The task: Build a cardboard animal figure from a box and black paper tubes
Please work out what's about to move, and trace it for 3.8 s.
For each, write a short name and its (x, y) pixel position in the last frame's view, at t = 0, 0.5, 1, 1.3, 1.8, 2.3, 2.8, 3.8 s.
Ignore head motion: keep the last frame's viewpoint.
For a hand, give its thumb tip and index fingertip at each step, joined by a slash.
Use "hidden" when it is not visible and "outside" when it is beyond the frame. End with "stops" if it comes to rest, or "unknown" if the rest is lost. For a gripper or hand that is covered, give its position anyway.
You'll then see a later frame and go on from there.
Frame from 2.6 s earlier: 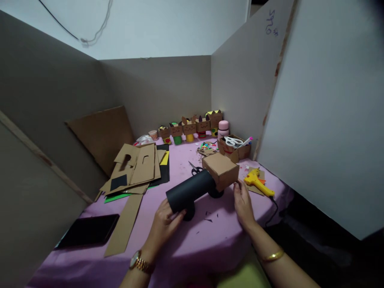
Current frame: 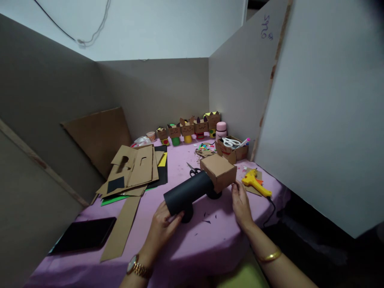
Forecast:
left hand: (182, 212)/(183, 214) (182, 212)/(183, 212) (182, 212)/(184, 212) (182, 212)/(184, 211) (179, 215)/(178, 202) (172, 220)/(163, 212) (173, 223)/(163, 212) (163, 225)/(167, 228)
right hand: (234, 185)/(230, 178) (234, 185)/(230, 178) (219, 187)/(243, 170) (215, 184)/(240, 166) (214, 184)/(239, 165) (216, 185)/(241, 167) (217, 188)/(244, 168) (230, 201)/(240, 185)

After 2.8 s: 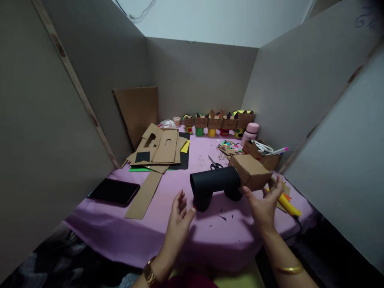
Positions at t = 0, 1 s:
left hand: (193, 205)/(182, 192) (183, 203)/(185, 207)
right hand: (243, 186)/(279, 175) (253, 203)/(267, 191)

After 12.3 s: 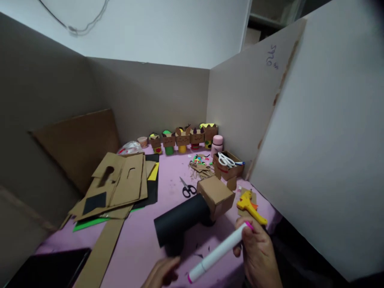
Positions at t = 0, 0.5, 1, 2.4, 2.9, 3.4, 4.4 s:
white marker with pink end: (221, 251) (216, 265) (225, 270) (275, 261) outside (219, 249) (214, 271)
white marker cap with pink tip: (195, 274) outside outside hidden hidden hidden outside
right hand: (242, 225)/(235, 234) (200, 266)/(203, 276) (210, 262)/(216, 281) (249, 238)/(246, 239) (230, 272)/(220, 256) (213, 241)/(213, 242) (206, 262)/(204, 257)

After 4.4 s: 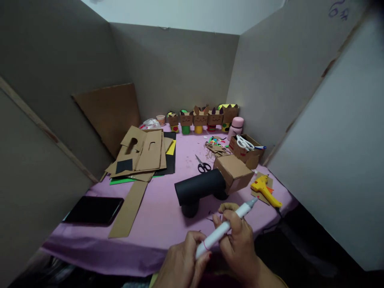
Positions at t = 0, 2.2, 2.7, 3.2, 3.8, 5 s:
white marker with pink end: (225, 227) (248, 232) (244, 240) (238, 239) (233, 235) (229, 248)
white marker cap with pink tip: (200, 251) hidden (211, 260) (210, 258) (207, 258) (204, 260)
right hand: (219, 219)/(218, 215) (236, 223)/(239, 226) (234, 232)/(236, 233) (231, 233)/(231, 233) (222, 230)/(225, 227) (223, 249)/(224, 249)

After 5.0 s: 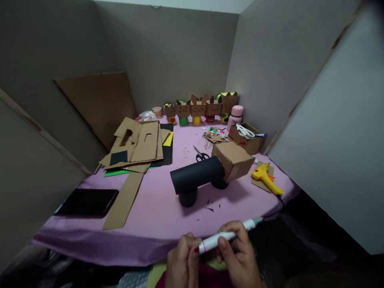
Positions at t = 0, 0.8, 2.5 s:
white marker with pink end: (227, 236) (230, 224) hidden
white marker cap with pink tip: (200, 249) (198, 232) hidden
left hand: (198, 245)/(204, 254) (194, 222)/(199, 227) (178, 153)/(182, 149)
right hand: (221, 237)/(222, 238) (223, 223)/(221, 225) unknown

